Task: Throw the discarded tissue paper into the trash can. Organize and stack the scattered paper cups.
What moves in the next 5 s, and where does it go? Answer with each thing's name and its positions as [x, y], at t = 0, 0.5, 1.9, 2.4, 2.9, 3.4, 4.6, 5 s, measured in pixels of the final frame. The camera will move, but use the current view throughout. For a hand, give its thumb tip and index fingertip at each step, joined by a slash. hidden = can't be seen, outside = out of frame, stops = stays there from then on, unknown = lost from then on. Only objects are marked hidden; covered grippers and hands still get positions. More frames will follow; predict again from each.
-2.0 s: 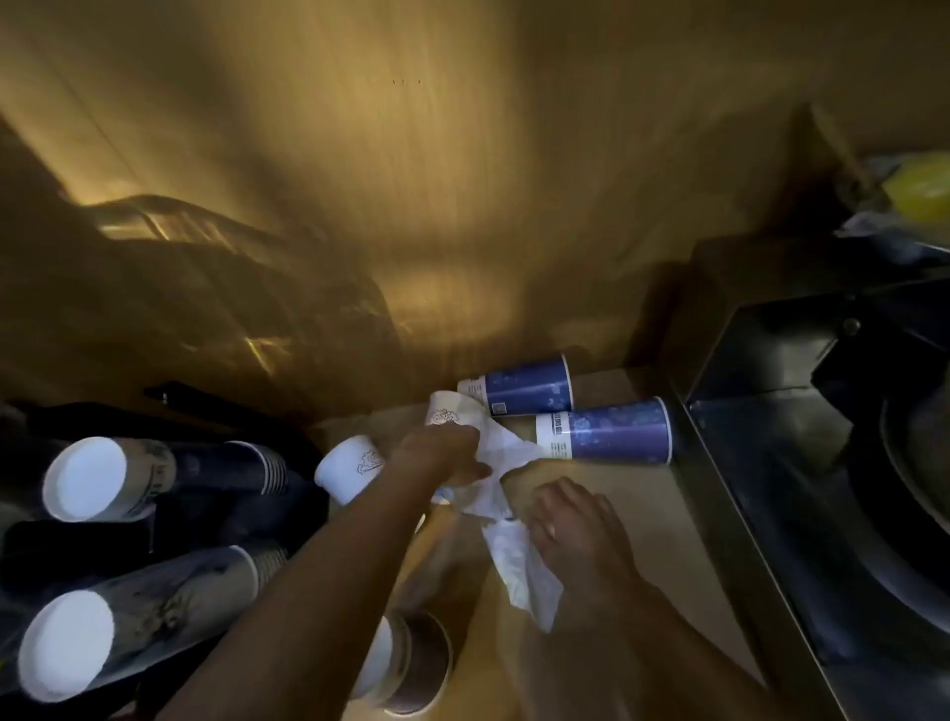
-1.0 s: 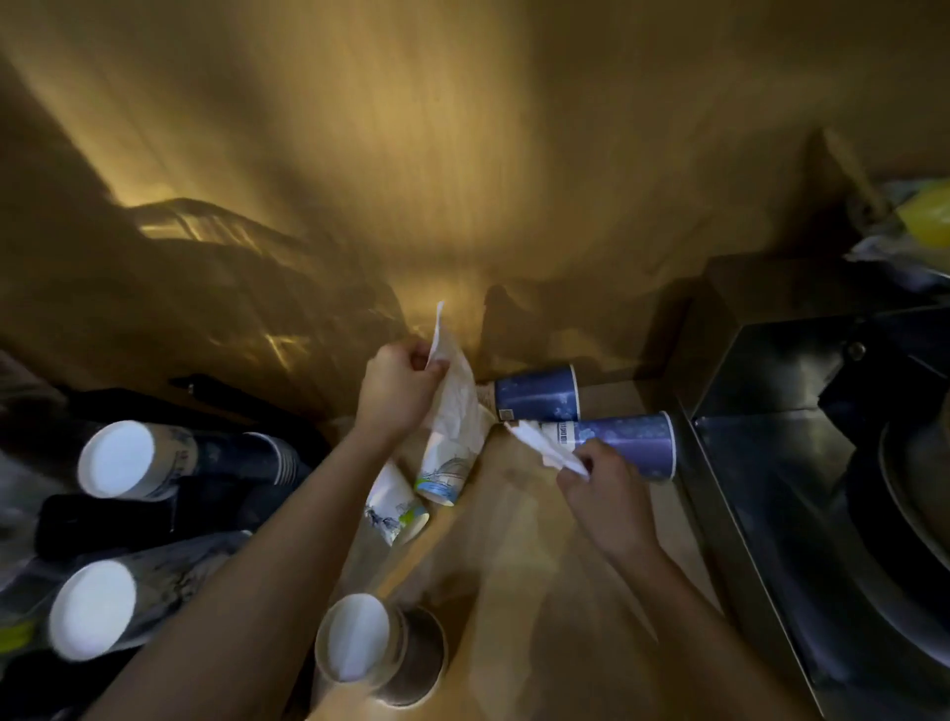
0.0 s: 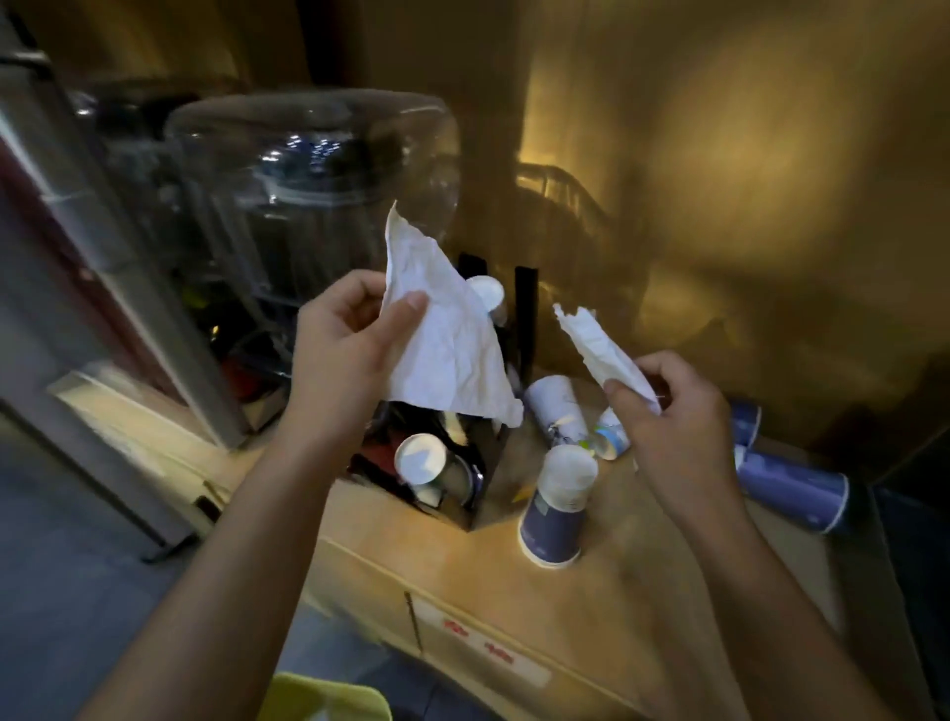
white tissue sheet: [442, 339] [64, 594] outside outside outside hidden hidden hidden
crumpled white tissue: [606, 357] [192, 485] outside outside hidden hidden hidden hidden
white paper cup with green print: [558, 412] [558, 412] [558, 412] [558, 412] [558, 412] [558, 412] [558, 412] [573, 426]
left hand: [423, 285]/[429, 291] [8, 571]/outside outside [159, 642]/[165, 639] [162, 452]/[172, 438] [555, 338]/[557, 322] [607, 344]/[603, 343] [560, 419]/[578, 385]
right hand: [607, 379]/[614, 379] [239, 491]/[238, 488] outside [198, 613]/[203, 590] [179, 431]/[180, 397] [591, 333]/[591, 307] [677, 347]/[676, 337] [628, 422]/[612, 383]

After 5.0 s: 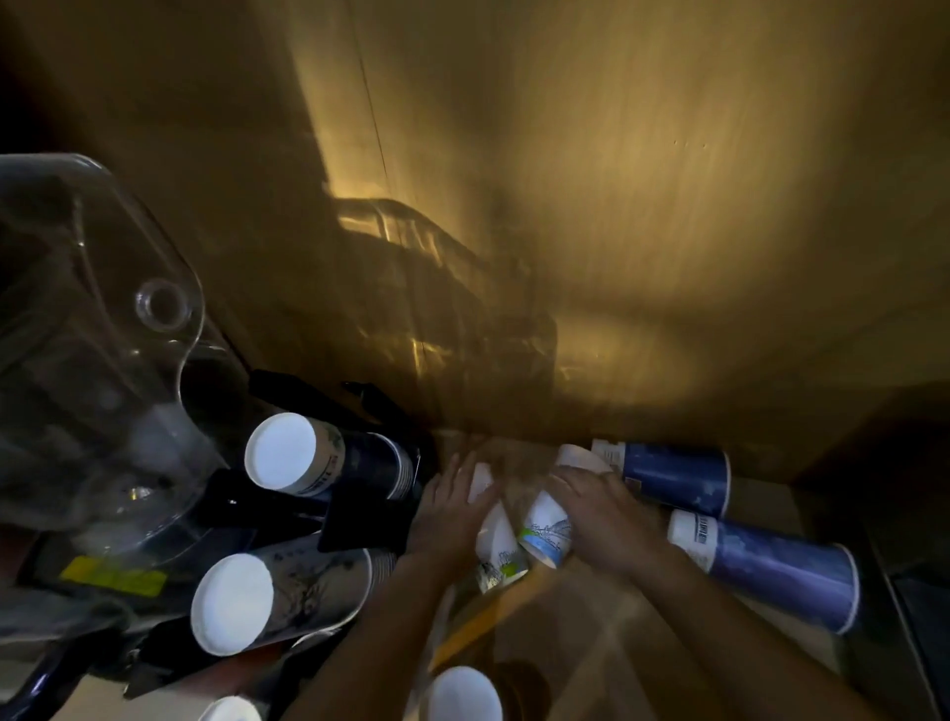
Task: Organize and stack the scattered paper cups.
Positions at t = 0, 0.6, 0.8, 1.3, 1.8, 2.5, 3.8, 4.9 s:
white paper cup with green print: [496, 538] [494, 521] [506, 521] [511, 533] hidden hidden hidden hidden
white paper cup with blue band: [558, 508] [594, 494] [606, 496] [606, 462] [518, 509] [530, 537] [538, 539] [538, 539]
blue paper cup: [665, 476] [665, 476] [665, 476] [665, 476] [665, 476] [665, 476] [720, 482] [733, 513]
blue paper cup: [766, 566] [766, 566] [766, 566] [766, 566] [766, 566] [766, 566] [755, 565] [770, 624]
left hand: [480, 527]/[498, 471] [514, 581]/[494, 509] [534, 552]/[487, 501] [537, 569]/[504, 504] [541, 577]/[508, 505] [556, 584]/[519, 517] [650, 508]/[656, 444] [720, 510]/[693, 441]
right hand: [565, 525]/[537, 470] [589, 586]/[556, 526] [594, 582]/[580, 505] [579, 480]/[622, 416] [511, 524]/[532, 450] [519, 553]/[534, 501] [714, 566]/[722, 510] [716, 632]/[717, 562]

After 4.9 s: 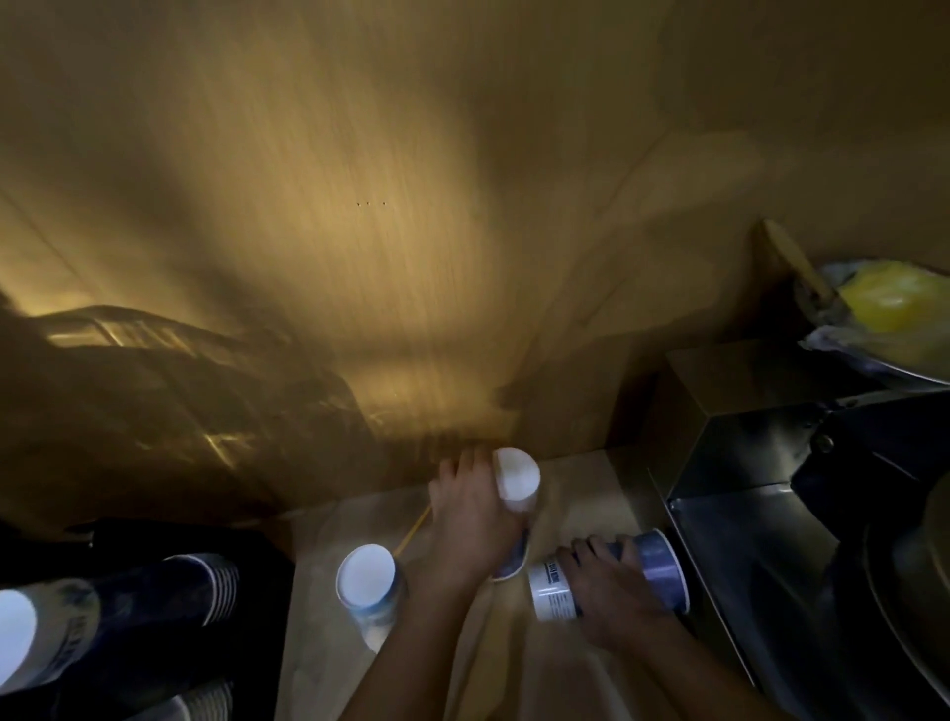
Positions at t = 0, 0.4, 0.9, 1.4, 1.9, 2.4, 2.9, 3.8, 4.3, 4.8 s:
blue paper cup: [512, 508] [496, 550] [513, 593] hidden hidden hidden hidden hidden hidden hidden
blue paper cup: [609, 578] [587, 543] [569, 466] [538, 600] [536, 594] [521, 623] [487, 682] stops
white paper cup with line drawing: hidden hidden hidden hidden hidden hidden hidden [329, 682] [346, 681] [385, 654]
left hand: [526, 502]/[493, 447] [531, 541]/[497, 493] [559, 593]/[529, 530] [560, 624]/[517, 546] [550, 620]/[522, 541] [478, 592]/[461, 530] [286, 677]/[309, 698] outside/[309, 654] outside/[321, 623] outside/[317, 641]
right hand: [568, 608]/[556, 542] [559, 541]/[589, 466] [551, 491]/[658, 394] [524, 638]/[554, 536] [518, 623]/[531, 545] [509, 582]/[533, 508] outside outside/[371, 688] [377, 701]/outside [461, 559]/[465, 603]

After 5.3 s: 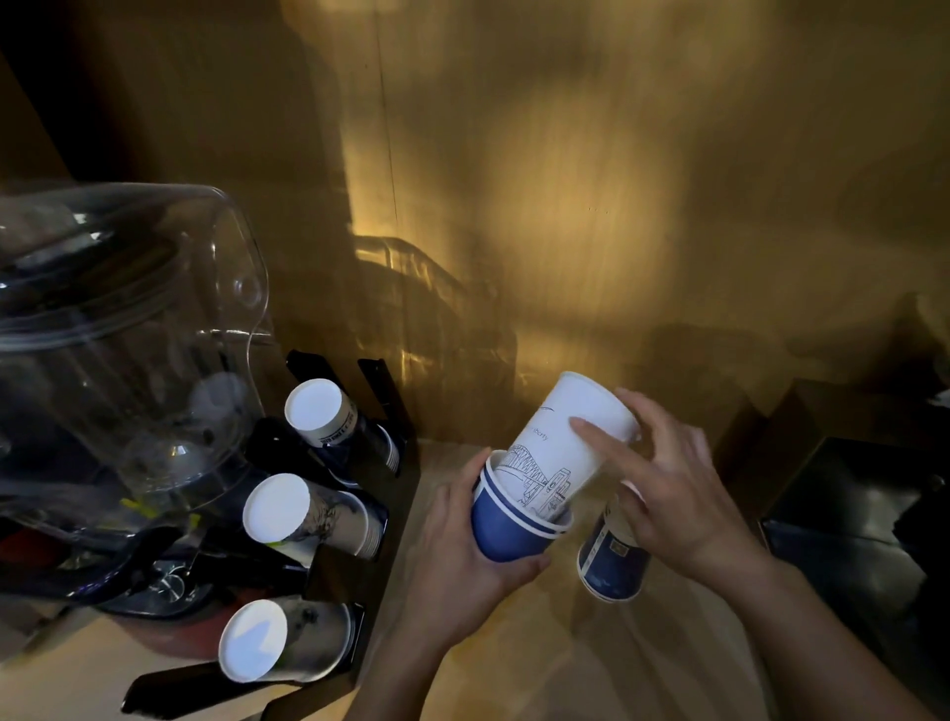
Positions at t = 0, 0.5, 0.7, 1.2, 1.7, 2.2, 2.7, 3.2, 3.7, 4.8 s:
nested blue paper cups: [511, 529] [478, 526] [451, 525] [430, 571] [459, 557] [489, 602] [473, 610] [487, 564] [564, 569] [678, 444]
white paper cup with line drawing: [566, 444] [529, 445] [549, 425] [521, 446] [495, 499] stops
left hand: [554, 572]/[495, 450] [518, 574]/[467, 455] [492, 564]/[431, 461] [480, 584]/[413, 502] [502, 580]/[448, 503] [525, 578]/[514, 521] [477, 562]/[522, 573] [540, 591]/[479, 509] [554, 586]/[537, 499] [639, 433]/[656, 437]
right hand: [631, 488]/[578, 412] [547, 467]/[569, 392] [520, 470]/[566, 395] [488, 483]/[524, 439] [494, 508]/[488, 504] [533, 514]/[532, 530] [523, 505]/[523, 525] [509, 530]/[512, 554] [596, 504]/[578, 515] [633, 508]/[680, 441]

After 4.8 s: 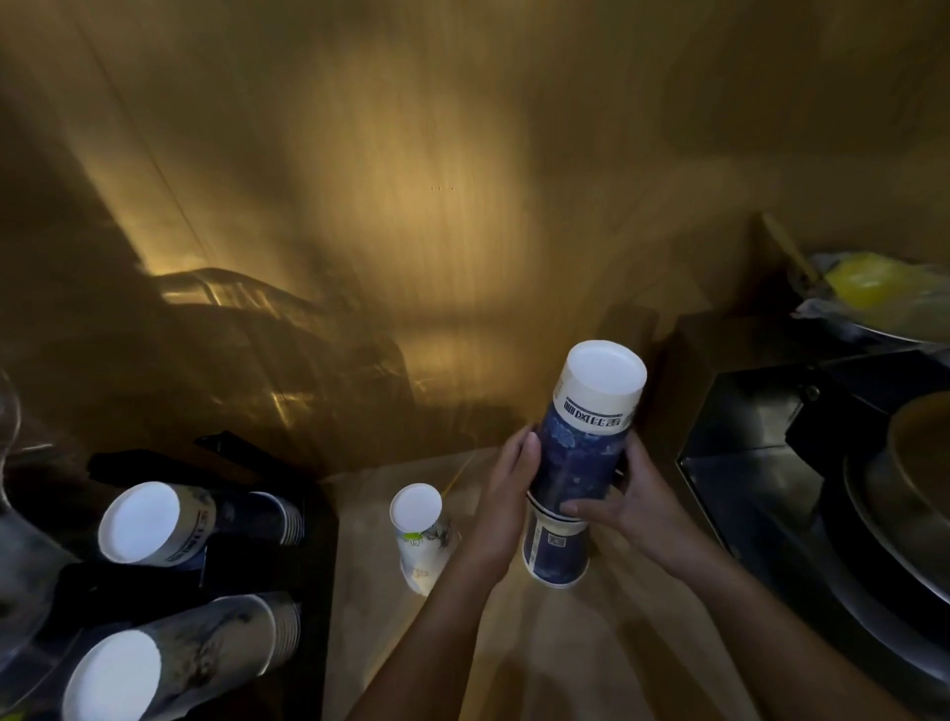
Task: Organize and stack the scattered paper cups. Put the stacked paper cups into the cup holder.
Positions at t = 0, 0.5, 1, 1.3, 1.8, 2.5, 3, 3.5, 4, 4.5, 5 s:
nested blue paper cups: [585, 431] [567, 507] [572, 528] [559, 555] [528, 517] [204, 379] [121, 515] [164, 524] [154, 531] stops
white paper cup with line drawing: [422, 537] [422, 537] [422, 537] [422, 537] [422, 537] [422, 537] [422, 537] [422, 537] [422, 537] [424, 537] [433, 571]
left hand: [543, 433]/[563, 426] [538, 493]/[568, 491] [537, 541]/[556, 547] [527, 549]/[560, 571] [473, 528]/[480, 530] [46, 469]/[134, 457] outside/[69, 456] [119, 511]/[98, 473] [352, 485]/[328, 461] [402, 539]/[425, 535] [415, 562]/[436, 569]
right hand: [557, 509]/[586, 425] [562, 569]/[569, 485] [558, 594]/[576, 513] [550, 618]/[565, 542] [505, 597]/[531, 502] [152, 517]/[201, 393] [54, 565]/[120, 418] [125, 527]/[134, 466] [369, 463]/[379, 418] [424, 552]/[424, 498] [416, 571]/[427, 515]

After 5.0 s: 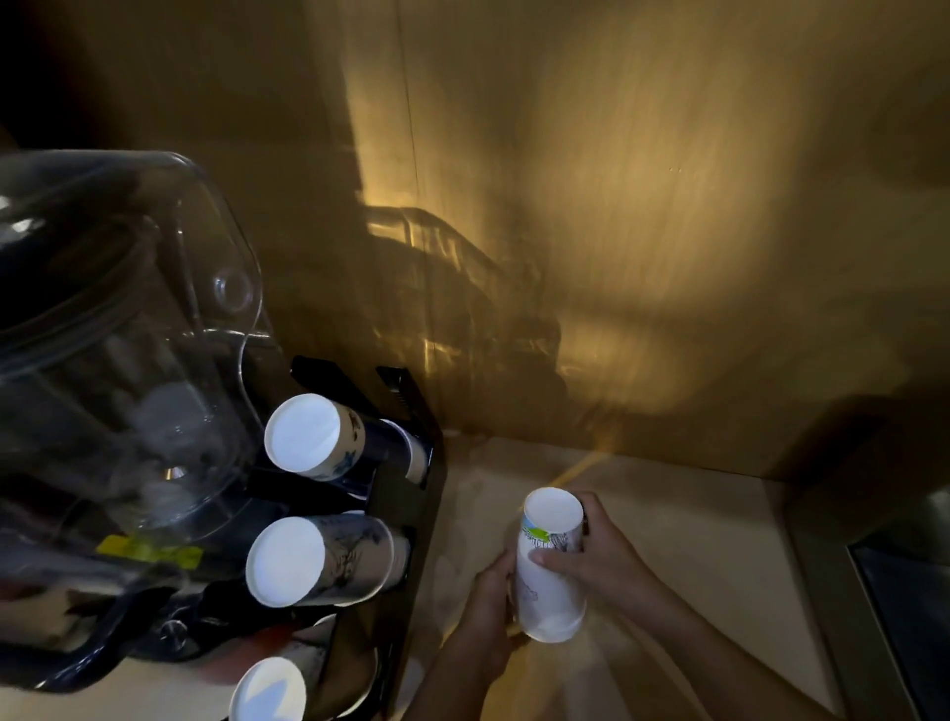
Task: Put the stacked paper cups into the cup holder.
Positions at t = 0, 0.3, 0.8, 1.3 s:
white paper cup with line drawing: [551, 565] [531, 537] [390, 480] [288, 550]
left hand: [525, 546]/[543, 560] [491, 547]/[520, 563] [226, 540]/[279, 526] [219, 543]/[264, 515]
right hand: [530, 557]/[551, 506] [510, 533]/[535, 470] [383, 492]/[440, 354] [259, 606]/[265, 520]

